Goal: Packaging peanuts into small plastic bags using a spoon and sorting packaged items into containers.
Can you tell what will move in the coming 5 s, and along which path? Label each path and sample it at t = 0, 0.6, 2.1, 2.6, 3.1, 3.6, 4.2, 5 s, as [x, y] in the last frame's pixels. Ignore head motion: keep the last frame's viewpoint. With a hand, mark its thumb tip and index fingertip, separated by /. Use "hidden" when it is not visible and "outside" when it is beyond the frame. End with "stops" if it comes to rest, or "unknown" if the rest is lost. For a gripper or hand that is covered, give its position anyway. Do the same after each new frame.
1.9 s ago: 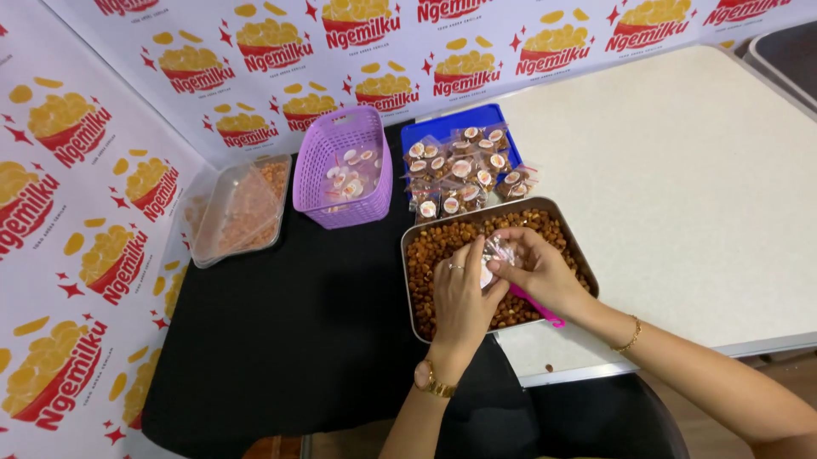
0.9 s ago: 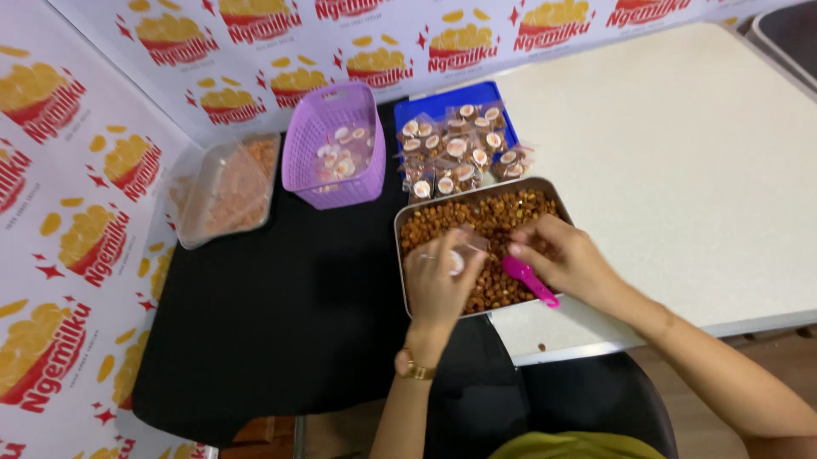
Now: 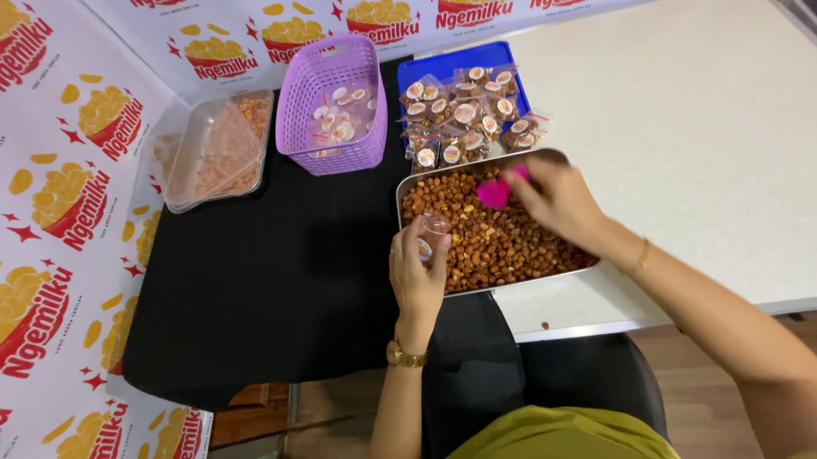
small clear zip bag with round sticker: [431, 237] [432, 238] [442, 242] [433, 242] [408, 241] [424, 242] [444, 243] [437, 240]
pink plastic spoon: [503, 186] [456, 181] [473, 196] [464, 187] [456, 194] [474, 183] [482, 197] [473, 207]
left hand: [450, 238]/[420, 216] [451, 241]/[420, 219] [464, 241]/[433, 218] [453, 238]/[422, 219] [425, 235]/[394, 218] [447, 240]/[414, 218] [466, 244]/[434, 218] [449, 243]/[424, 216]
right hand: [504, 180]/[511, 187] [467, 171]/[461, 175] [482, 176]/[477, 179] [473, 175]/[470, 185] [465, 176]/[460, 187] [493, 156]/[487, 169] [489, 176]/[486, 186] [484, 200]/[470, 200]

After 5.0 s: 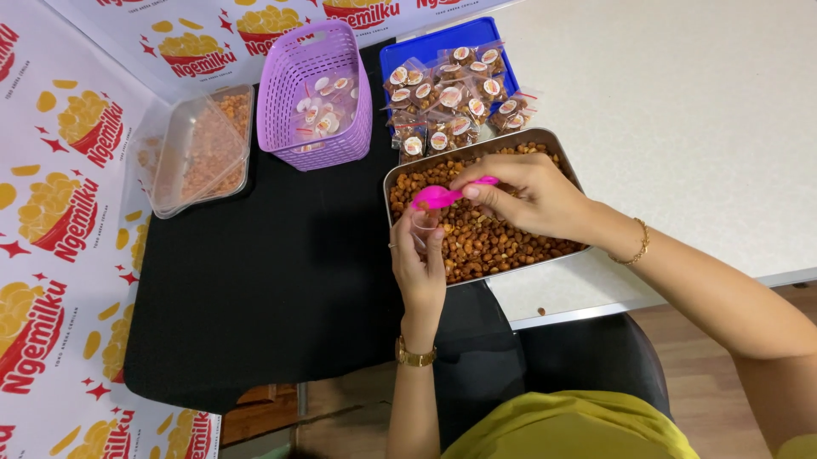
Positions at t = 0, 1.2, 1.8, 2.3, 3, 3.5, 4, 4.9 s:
small clear zip bag with round sticker: [424, 228] [388, 231] [431, 231] [438, 235] [393, 242] [399, 243] [419, 236] [434, 240]
pink plastic spoon: [451, 194] [451, 197] [478, 172] [465, 198] [479, 177] [453, 219] [475, 189] [470, 200]
left hand: [437, 230]/[410, 204] [383, 240]/[386, 215] [449, 239]/[417, 213] [460, 241]/[425, 212] [365, 240]/[388, 212] [368, 247]/[387, 221] [422, 243]/[412, 218] [447, 244]/[424, 217]
right hand: [464, 185]/[450, 186] [465, 177]/[458, 186] [499, 132]/[488, 155] [475, 174]/[473, 183] [494, 158]/[487, 167] [464, 198]/[459, 208] [496, 157]/[485, 174] [490, 180]/[479, 184]

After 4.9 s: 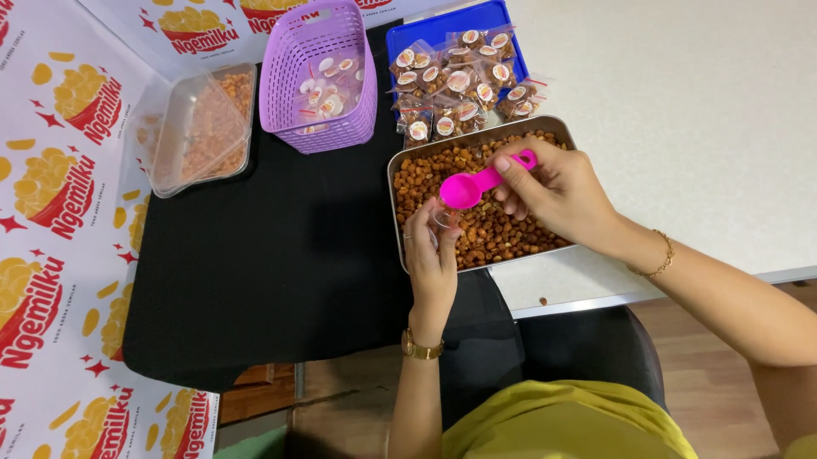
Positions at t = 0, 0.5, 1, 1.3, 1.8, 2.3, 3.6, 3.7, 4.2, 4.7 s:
small clear zip bag with round sticker: [442, 223] [425, 231] [472, 237] [480, 235] [483, 232] [489, 232] [479, 230] [479, 230] [480, 228] [481, 241]
pink plastic spoon: [483, 181] [530, 203] [515, 226] [542, 227] stops
left hand: [455, 228]/[432, 200] [394, 223]/[436, 200] [450, 230]/[468, 215] [480, 231]/[473, 211] [473, 226]/[469, 216] [471, 223]/[473, 220] [464, 215]/[463, 209] [465, 214]/[465, 209] [463, 223]/[462, 205] [493, 237]/[484, 221]
right hand: [502, 162]/[491, 166] [546, 219]/[539, 207] [538, 247]/[534, 218] [495, 232]/[495, 224] [491, 231]/[489, 229] [485, 226]/[484, 228] [477, 227]/[472, 227] [478, 225]/[474, 223] [493, 211]/[487, 202] [490, 228]/[491, 223]

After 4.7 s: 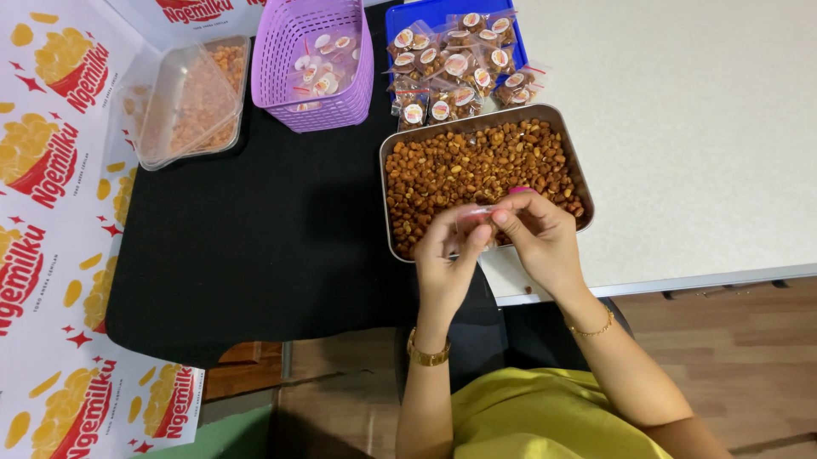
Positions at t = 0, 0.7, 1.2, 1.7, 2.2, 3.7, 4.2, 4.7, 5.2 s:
small clear zip bag with round sticker: [476, 227] [499, 256] [503, 261] [504, 270] [513, 277] [476, 279] [507, 297] [511, 282] [495, 286]
left hand: [488, 224]/[480, 207] [493, 246]/[491, 243] [495, 252]/[495, 254] [511, 261]/[506, 263] [497, 266]/[500, 268] [464, 271]/[460, 280] [505, 287]/[494, 291] [527, 297]/[512, 272] [500, 303]/[479, 274]
right hand: [486, 214]/[486, 210] [513, 243]/[514, 242] [510, 256]/[510, 255] [507, 265]/[509, 267] [525, 266]/[526, 269] [539, 268]/[533, 264] [515, 291]/[512, 291] [529, 281]/[515, 259] [505, 293]/[494, 276]

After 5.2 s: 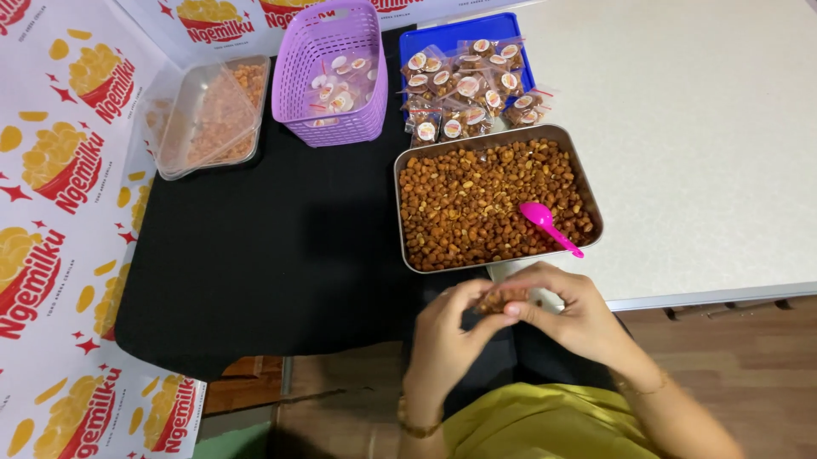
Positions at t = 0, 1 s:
left hand: [507, 317]/[487, 289] [344, 93]/[341, 96]
right hand: [512, 308]/[501, 291] [446, 130]/[434, 110]

